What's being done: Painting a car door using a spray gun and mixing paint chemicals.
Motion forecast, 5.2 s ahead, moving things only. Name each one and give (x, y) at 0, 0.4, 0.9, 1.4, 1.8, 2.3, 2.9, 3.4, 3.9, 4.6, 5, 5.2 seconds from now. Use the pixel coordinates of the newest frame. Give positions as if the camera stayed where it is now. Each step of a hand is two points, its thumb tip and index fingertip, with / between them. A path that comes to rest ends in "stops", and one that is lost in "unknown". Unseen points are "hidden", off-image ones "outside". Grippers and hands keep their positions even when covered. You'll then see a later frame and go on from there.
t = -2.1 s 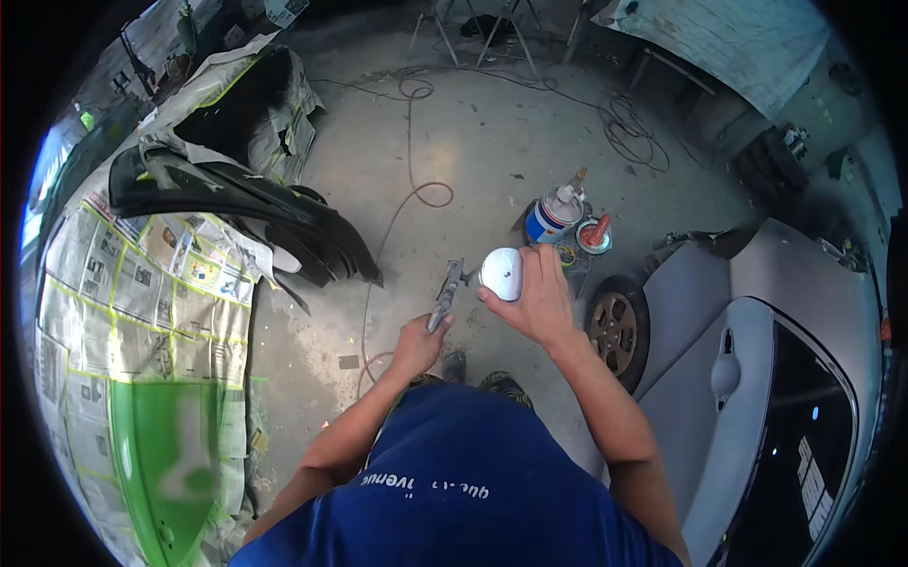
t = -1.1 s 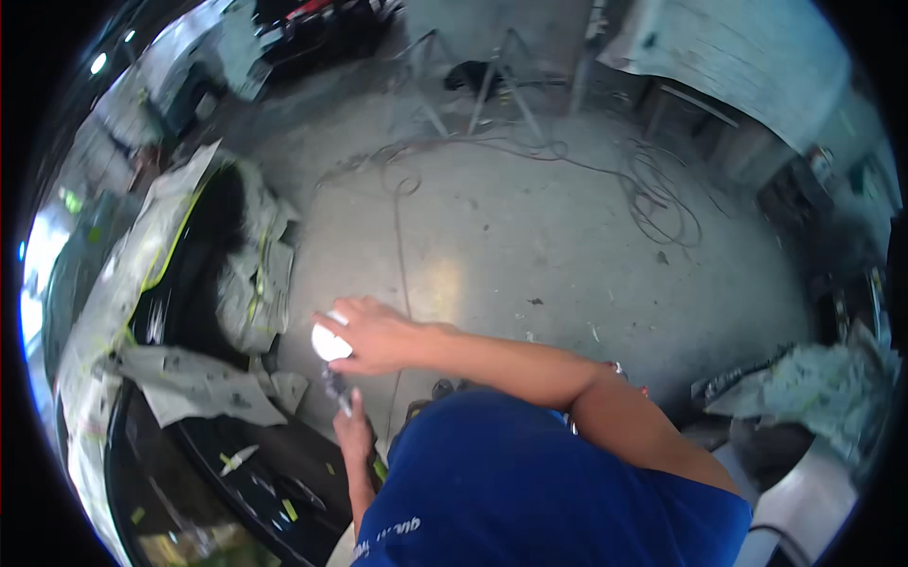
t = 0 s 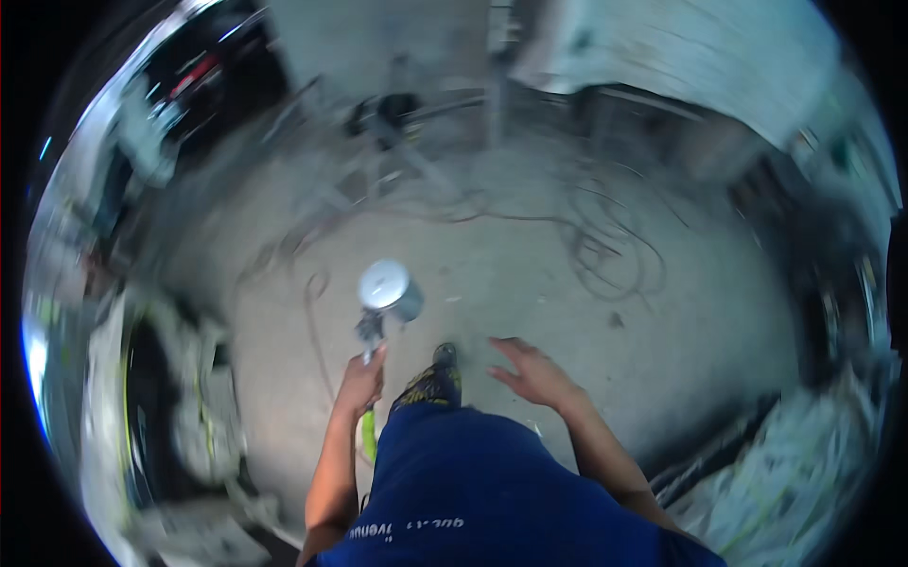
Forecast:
silver spray gun with paint cup: (373, 323) (546, 189) (672, 172) (736, 194) (773, 209) (809, 226) (832, 259) (853, 248) (865, 253) (874, 263) stops
round spray gun cup lid: (383, 283) (561, 170) (690, 181) (774, 191) (801, 209) (831, 233) (855, 269) hidden hidden (868, 315) stops
dark cone paint strainer: hidden hidden hidden hidden hidden hidden (872, 273) (872, 273) (873, 274) (877, 287) (874, 292) (871, 296)
air hose with neon green end: (369, 432) (483, 253) (614, 158) (700, 168) (750, 177) (797, 195) (822, 236) (847, 249) (860, 257) (870, 249) (870, 248) (864, 256)
left hand: (383, 347)/(375, 369) (542, 205)/(522, 215) (659, 176)/(645, 170) (729, 193)/(719, 187) (768, 204)/(759, 196) (807, 219)/(800, 211) (831, 257)/(827, 252) (851, 245)/(848, 252) (863, 253)/(861, 255) (871, 263)/(870, 258) stops
right hand: (493, 371)/(495, 340) (638, 337)/(649, 332) (675, 304)/(677, 311) (768, 191)/(776, 202) (797, 203)/(802, 218) (828, 229)/(832, 240) (854, 268)/(853, 274) (867, 309)/(869, 314) (871, 281)/(870, 283) (876, 295)/(875, 297) (873, 299)/(872, 300) (870, 302)/(869, 303)

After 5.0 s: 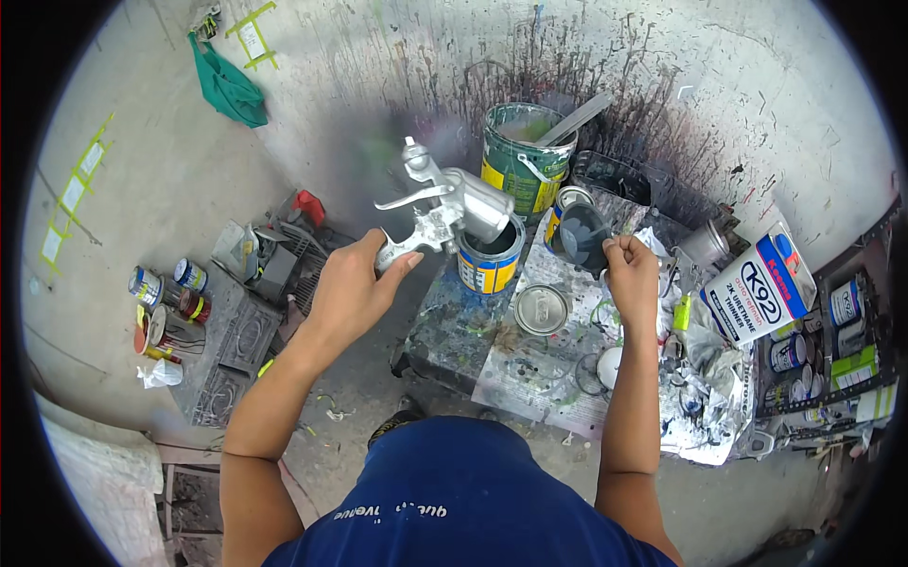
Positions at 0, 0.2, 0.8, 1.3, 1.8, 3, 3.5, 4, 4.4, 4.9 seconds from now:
silver spray gun with paint cup: (444, 210) (418, 213) (379, 227) (358, 252) (347, 270) (346, 274) (354, 272) (358, 283) (353, 286) (349, 333)
dark cone paint strainer: (583, 235) (585, 250) (585, 276) stops
long metal stirring stick: (575, 120) (575, 120) (575, 120) (578, 138) (567, 126) (662, 163) (552, 197) (637, 191) (560, 216) (520, 187)
air hose with neon green end: (265, 369) (328, 359) (335, 364) (329, 358) (328, 372) (340, 385) (348, 385) (355, 399) (345, 395) (343, 415)
left hand: (414, 257)/(380, 262) (397, 259)/(371, 273) (373, 265)/(356, 254) (359, 273)/(355, 287) (350, 290)/(345, 304) (349, 296)/(344, 311) (358, 294)/(354, 310) (364, 305)/(359, 320) (357, 310)/(353, 319) (350, 346)/(348, 351)
right hand: (608, 240)/(604, 248) (605, 257)/(602, 266) (627, 205)/(643, 205) (602, 112)/(628, 91) (592, 100)/(614, 111) (733, 173)/(720, 176) (580, 241)/(570, 212) (695, 210)/(683, 204) (617, 203)/(615, 211) (510, 185)/(535, 214)

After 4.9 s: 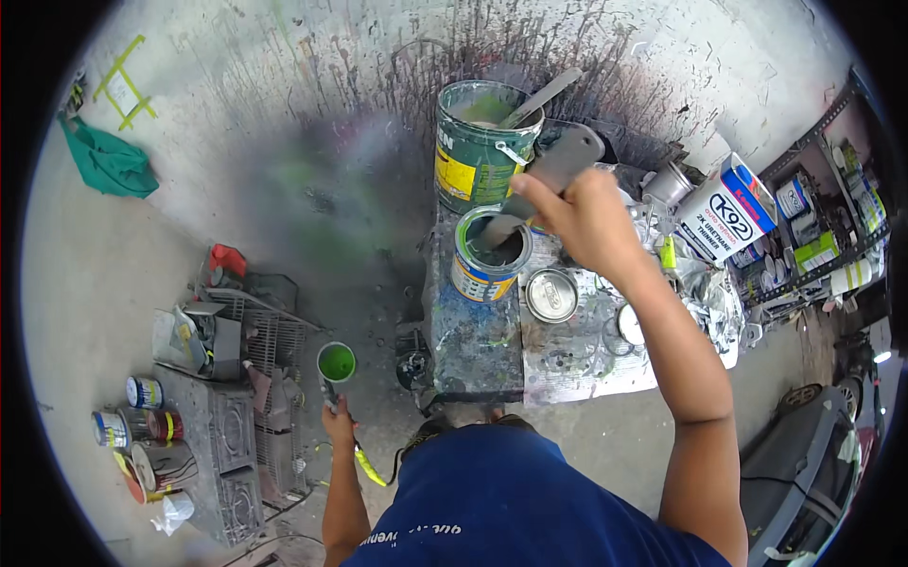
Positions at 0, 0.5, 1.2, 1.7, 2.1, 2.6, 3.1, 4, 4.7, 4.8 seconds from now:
silver spray gun with paint cup: (332, 383) (344, 454) (340, 447) (343, 454) (344, 454) (347, 452) (348, 450) (341, 383) (348, 374) (348, 374)
long metal stirring stick: (536, 187) (525, 185) (525, 178) (500, 173) (521, 172) (499, 175) (516, 158) (533, 166) (530, 173) (543, 176)
air hose with neon green end: (369, 466) (389, 503) (395, 497) (391, 499) (394, 500) (390, 494) (392, 495) (385, 474) stops
left hand: (340, 395)/(339, 400) (357, 461)/(363, 470) (355, 454)/(360, 460) (361, 463)/(366, 469) (362, 464)/(364, 469) (364, 461)/(366, 466) (363, 458)/(366, 464) (350, 393)/(346, 404) (358, 389)/(352, 397) (356, 386)/(351, 397)
right hand: (519, 185)/(546, 210) (500, 195)/(522, 211) (501, 185)/(529, 209) (481, 183)/(509, 203) (495, 179)/(529, 204) (480, 183)/(511, 204) (495, 160)/(523, 176) (527, 152)/(543, 165) (511, 168)/(525, 185) (531, 153)/(546, 174)

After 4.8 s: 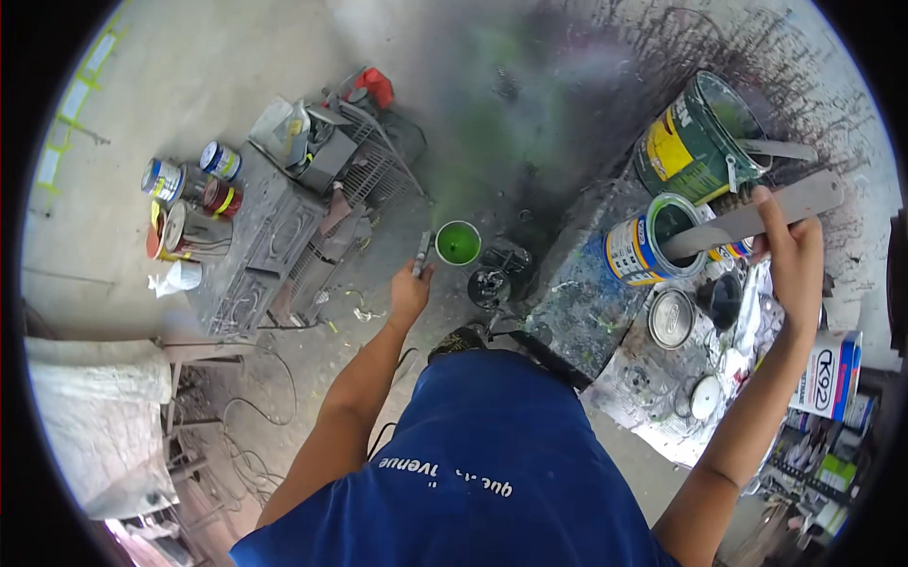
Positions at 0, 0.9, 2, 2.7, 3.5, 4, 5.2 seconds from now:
silver spray gun with paint cup: (433, 251) (410, 257) (359, 313) (379, 314) (389, 297) (382, 305) (391, 321)
long metal stirring stick: (752, 217) (753, 206) (710, 172) (756, 243) (807, 275) (754, 202) (720, 176)
air hose with neon green end: (404, 357) (389, 359) hidden (384, 389) (388, 375) (383, 377) (396, 404)
left hand: (432, 266)/(421, 273) (412, 274)/(402, 273) (370, 325)/(368, 337) (384, 329)/(382, 333) (392, 312)/(386, 315) (387, 319)/(382, 323) (394, 335)/(385, 338)
right hand: (758, 190)/(753, 217) (736, 186)/(739, 229) (711, 184)/(711, 203) (762, 223)/(740, 246) (860, 287)/(842, 289) (807, 213)/(788, 201) (721, 275)/(725, 210)

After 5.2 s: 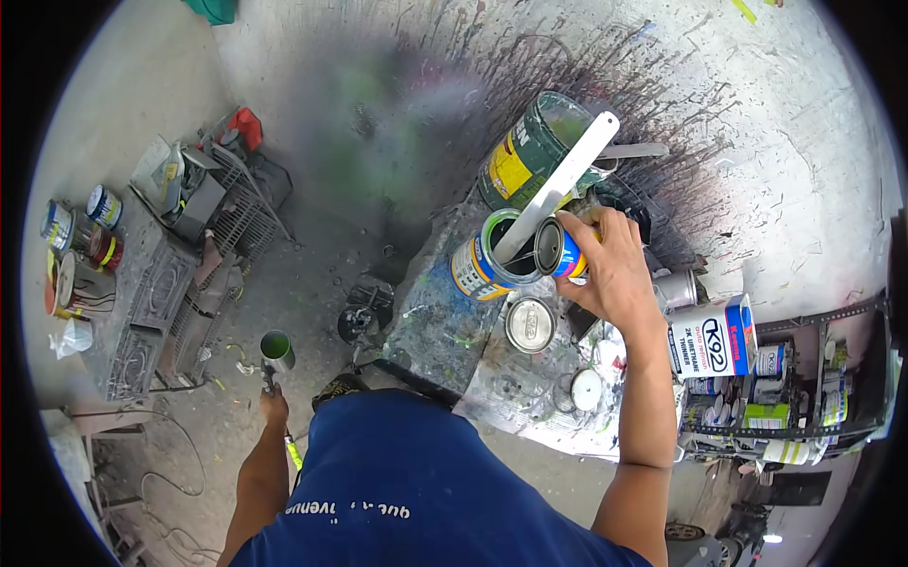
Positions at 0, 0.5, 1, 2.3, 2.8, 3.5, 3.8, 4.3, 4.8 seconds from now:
silver spray gun with paint cup: (271, 370) (261, 368) (241, 355) (257, 348) (254, 354) (254, 356) (258, 348) (253, 345) (248, 355)
small yellow and blue K92 can: (563, 249) (588, 240) (578, 234) stops
rectangular K92 thinner tin: (712, 339) (712, 339) (712, 339) (702, 340) (652, 314) (646, 312) (630, 299) (663, 309) (719, 362)
air hose with neon green end: (294, 454) (285, 446) hidden (271, 433) (270, 438) (271, 438) (269, 424) hidden hidden
left hand: (276, 384)/(269, 388) (270, 381)/(264, 384) (251, 367)/(252, 378) (260, 359)/(258, 369) (259, 370)/(255, 368) (258, 369)/(255, 374) (262, 361)/(259, 364) (262, 338)/(256, 352) (251, 359)/(253, 382)
right hand: (572, 276)/(565, 216) (582, 242)/(601, 210) (760, 321)/(765, 320) (743, 357)/(756, 340) (668, 330)/(717, 301) (660, 335)/(716, 298) (654, 325)/(711, 285) (720, 336)/(729, 320) (760, 375)/(761, 376)

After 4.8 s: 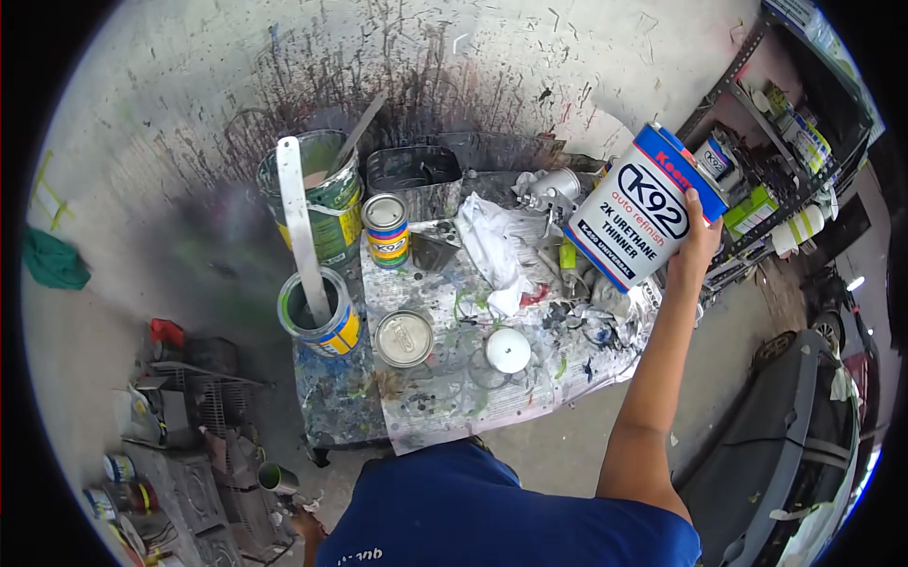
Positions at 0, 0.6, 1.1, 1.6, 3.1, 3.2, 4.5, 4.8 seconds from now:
silver spray gun with paint cup: (288, 498) (280, 492) (291, 504) (313, 506) (312, 523) (310, 523) (304, 508) (303, 510)
dark cone paint strainer: (434, 252) (434, 252) (434, 252) (434, 252) (404, 179) (411, 178) (425, 131) (431, 113)
rectangular K92 thinner tin: (643, 208) (633, 197) (612, 187) stops
air hose with neon green end: hidden hidden (351, 549) (371, 544) hidden hidden (361, 548) (358, 544)
left hand: (292, 500)/(308, 515) (287, 495)/(303, 509) (303, 507)/(311, 514) (322, 508)/(332, 516) (324, 521)/(331, 527) (325, 521)/(333, 529) (313, 511)/(323, 518) (312, 513)/(321, 519)
right hand: (690, 188)/(698, 186) (666, 184)/(680, 183) (645, 183)/(676, 174) (433, 173)/(439, 165) (447, 171)/(453, 176) (447, 171)/(454, 175) (463, 118)/(472, 125) (478, 106)/(478, 121)

